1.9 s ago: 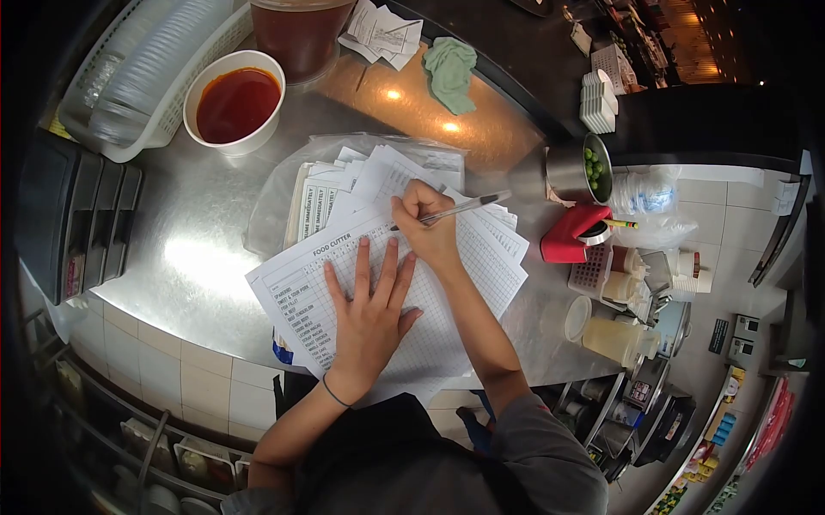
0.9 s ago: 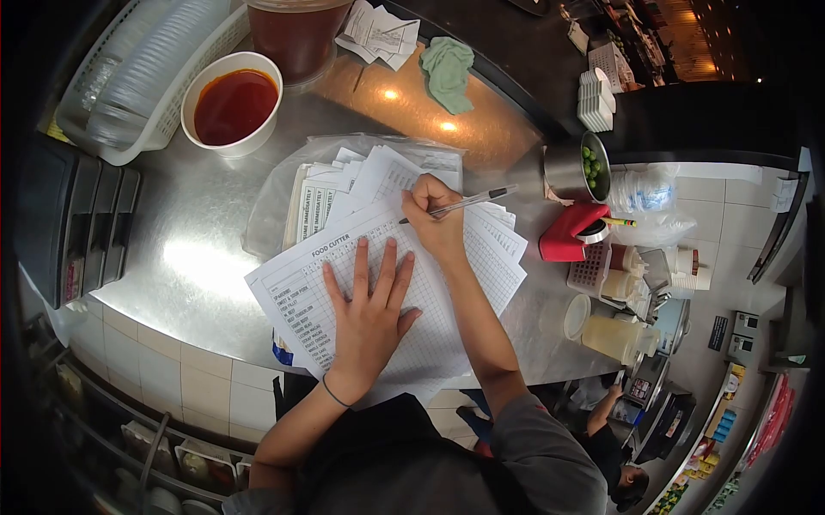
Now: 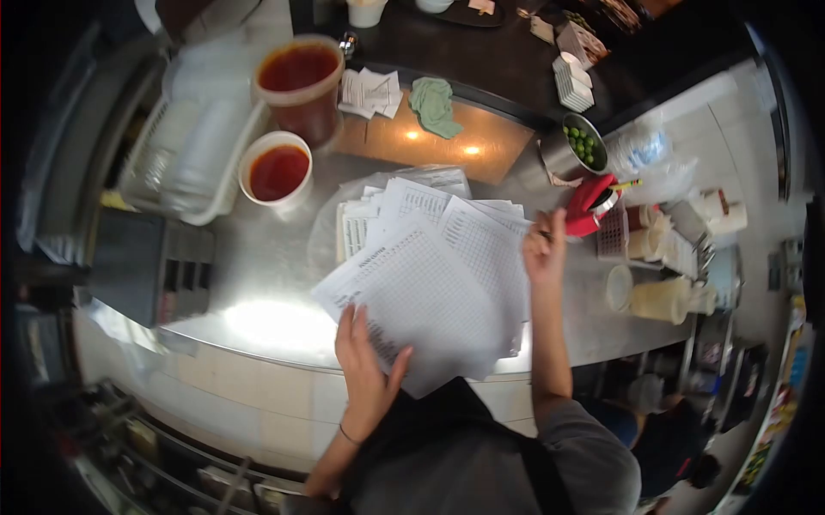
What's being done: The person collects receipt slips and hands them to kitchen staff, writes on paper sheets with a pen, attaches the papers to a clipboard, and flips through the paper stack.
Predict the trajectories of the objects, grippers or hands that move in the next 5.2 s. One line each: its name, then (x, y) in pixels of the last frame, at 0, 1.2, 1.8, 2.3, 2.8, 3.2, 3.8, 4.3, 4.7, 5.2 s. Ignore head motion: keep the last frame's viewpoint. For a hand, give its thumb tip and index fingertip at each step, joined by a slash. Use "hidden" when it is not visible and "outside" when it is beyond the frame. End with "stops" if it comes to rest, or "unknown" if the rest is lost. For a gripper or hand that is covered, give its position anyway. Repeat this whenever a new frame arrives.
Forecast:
white printed checklist sheet: (415, 303) (400, 400) outside outside hidden hidden hidden hidden hidden hidden
clear ballpoint pen: (541, 233) hidden (230, 513) (139, 476) (93, 463) hidden hidden hidden hidden hidden
left hand: (409, 349)/(369, 312) (388, 465)/(383, 447) outside outside unknown
right hand: (558, 215)/(550, 227) (536, 351)/(528, 321) outside/(210, 514) (146, 492)/(142, 486) (98, 473)/(99, 471) (97, 391)/(101, 392) (95, 353)/(98, 355) (61, 367)/(61, 367) (87, 363)/(89, 363) (75, 369)/(77, 371)

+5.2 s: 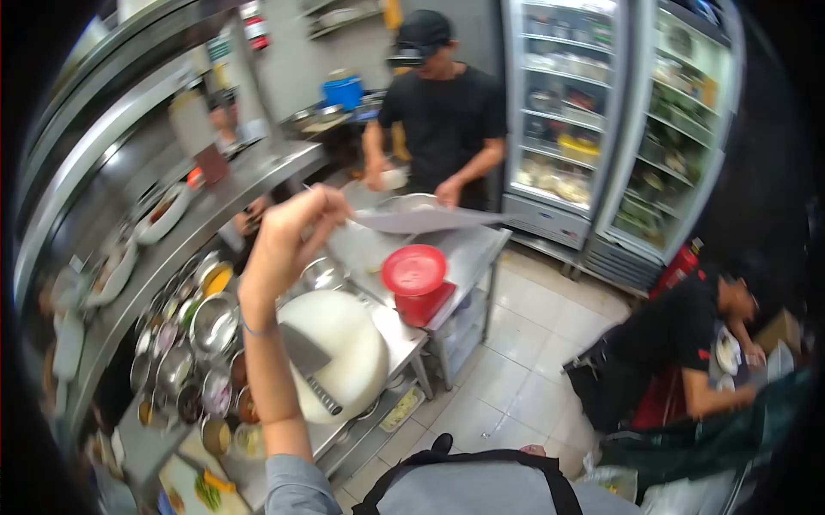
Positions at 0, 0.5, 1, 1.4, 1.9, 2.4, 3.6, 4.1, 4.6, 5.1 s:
white printed checklist sheet: (419, 220) outside hidden hidden hidden hidden hidden hidden hidden hidden
right hand: (524, 450)/(520, 451) (449, 436)/(457, 437) outside unknown

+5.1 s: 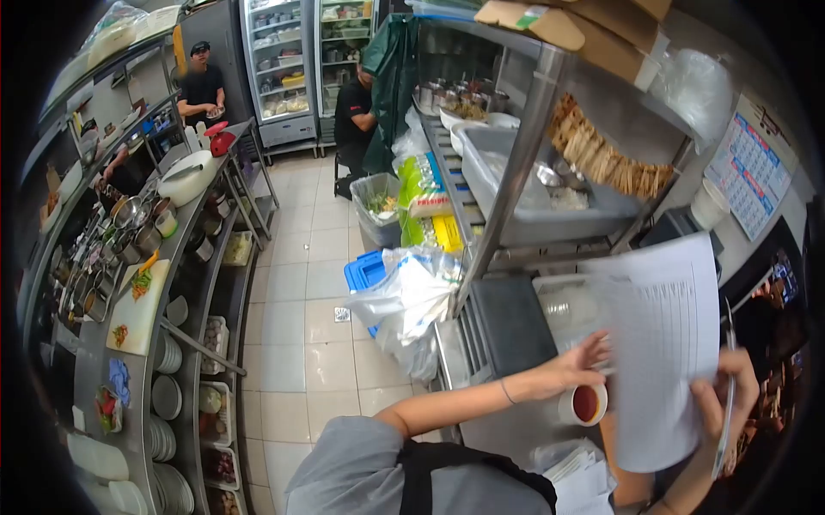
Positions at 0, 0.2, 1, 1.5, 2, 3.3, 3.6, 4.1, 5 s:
white printed checklist sheet: (657, 350) (559, 361) (434, 429) (359, 454) outside outside outside outside (328, 508)
clear ballpoint pen: (728, 393) (667, 429) outside outside outside hidden outside hidden outside
left hand: (598, 384)/(607, 339) (503, 375)/(506, 369) (369, 262)/(372, 266) (430, 448)/(424, 465) outside (578, 513)/(573, 514) (577, 513)/(573, 513) (576, 514)/(575, 511) (304, 495)/(297, 491)
right hand: (700, 381)/(713, 365) (635, 394)/(647, 372) outside outside outside outside outside unknown

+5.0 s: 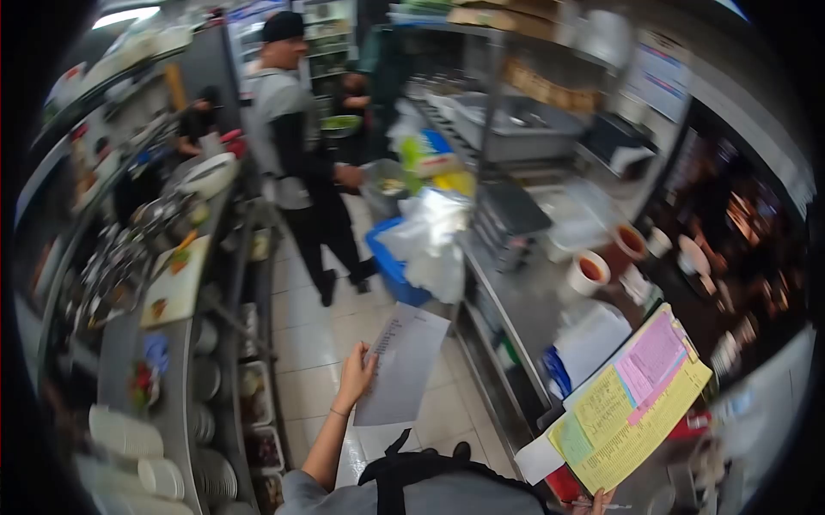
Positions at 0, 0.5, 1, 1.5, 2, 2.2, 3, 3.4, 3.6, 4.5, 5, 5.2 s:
white printed checklist sheet: (401, 366) (290, 411) (224, 364) (242, 279) (276, 271) (283, 275) (289, 274) (293, 282) (296, 284) (311, 282) stops
clear ballpoint pen: (517, 502) (526, 388) (411, 341) (352, 310) (366, 289) (345, 276) (269, 225) (256, 234) (255, 235) (292, 229) stops
clipboard with yellow and pink papers: (628, 399) (450, 318) (326, 300) (277, 273) (275, 267) (279, 263) (285, 263) (288, 267) (291, 268) (308, 271) stops
left hand: (378, 356)/(371, 352) (267, 413)/(263, 405) (186, 376)/(187, 368) (220, 283)/(223, 284) (241, 276)/(249, 278) (246, 281)/(254, 283) (250, 284)/(258, 284) (252, 277)/(258, 277) (254, 278)/(261, 279) (276, 276)/(282, 278) stops
right hand: (594, 495)/(603, 485) (512, 383)/(504, 369) (394, 340)/(383, 331) (336, 312)/(327, 307) (349, 297)/(340, 295) (360, 244)/(355, 253) (260, 227)/(257, 225) (252, 240)/(246, 238) (250, 242)/(245, 241) (290, 225)/(290, 227) stops

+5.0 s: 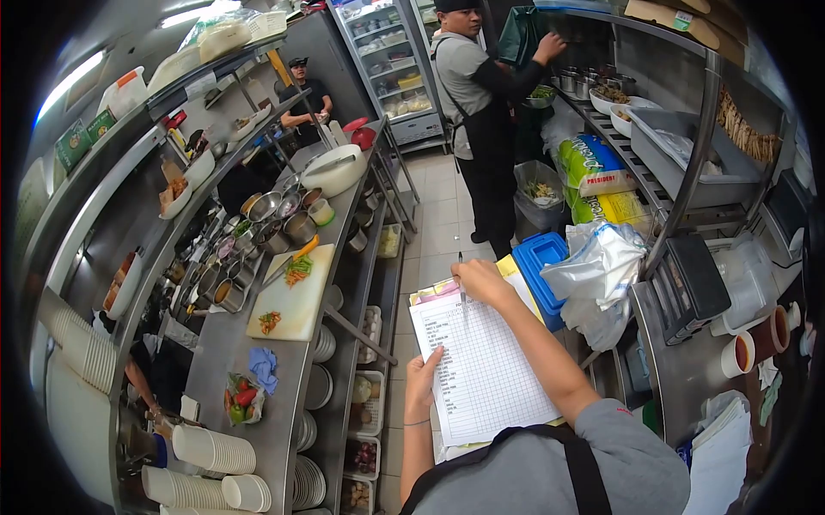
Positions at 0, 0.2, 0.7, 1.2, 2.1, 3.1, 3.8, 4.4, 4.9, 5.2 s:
white printed checklist sheet: (485, 363) (485, 362) (487, 367) (525, 379) (711, 345) (717, 315) (714, 307) (717, 300) (718, 293) (712, 304)
clear ballpoint pen: (462, 282) (460, 281) (467, 282) (536, 290) (745, 283) (723, 273) (700, 246) (692, 243) stops
clipboard with yellow and pink papers: (487, 358) (487, 357) (491, 361) (531, 374) (710, 351) (718, 307) (707, 315) stops
left hand: (440, 350)/(447, 352) (440, 351)/(446, 352) (445, 353)/(444, 350) (488, 365)/(489, 362) (686, 325)/(686, 333) (702, 311)/(699, 298) (691, 301)/(691, 284) (698, 299)/(691, 284) (699, 291)/(689, 279) (691, 272)/(687, 258)
right hand: (458, 277)/(460, 278) (459, 278)/(459, 278) (471, 277)/(463, 274) (540, 286)/(531, 280) (740, 277)/(742, 271) (717, 271)/(717, 262) (706, 244)/(705, 240) (703, 247)/(701, 243) stops

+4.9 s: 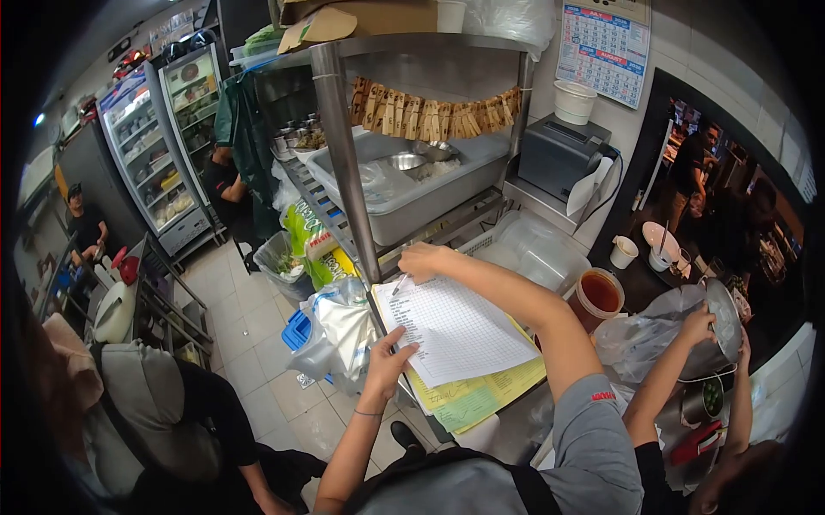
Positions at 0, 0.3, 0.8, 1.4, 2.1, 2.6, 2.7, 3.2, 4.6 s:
white printed checklist sheet: (454, 330) (455, 342) (450, 321) (455, 338) (449, 332) (384, 393) (380, 413) outside outside
clear ballpoint pen: (401, 281) (399, 279) (399, 276) hidden hidden hidden hidden outside hidden
clipboard with yellow and pink papers: (460, 348) (460, 348) (459, 349) (461, 344) (452, 342) (387, 402) (382, 419) (502, 508) outside
left hand: (416, 346)/(406, 332) (402, 326)/(396, 308) (398, 325)/(392, 309) (402, 331)/(387, 308) (428, 397)/(402, 378) (369, 461)/(369, 441) (356, 474)/(355, 449) (424, 474)/(441, 440) outside
right hand: (417, 277)/(416, 272) (417, 278)/(415, 273) (417, 278)/(413, 272) (427, 283)/(416, 262) (528, 362)/(536, 370) (494, 441)/(505, 438) (487, 471)/(497, 462) outside outside

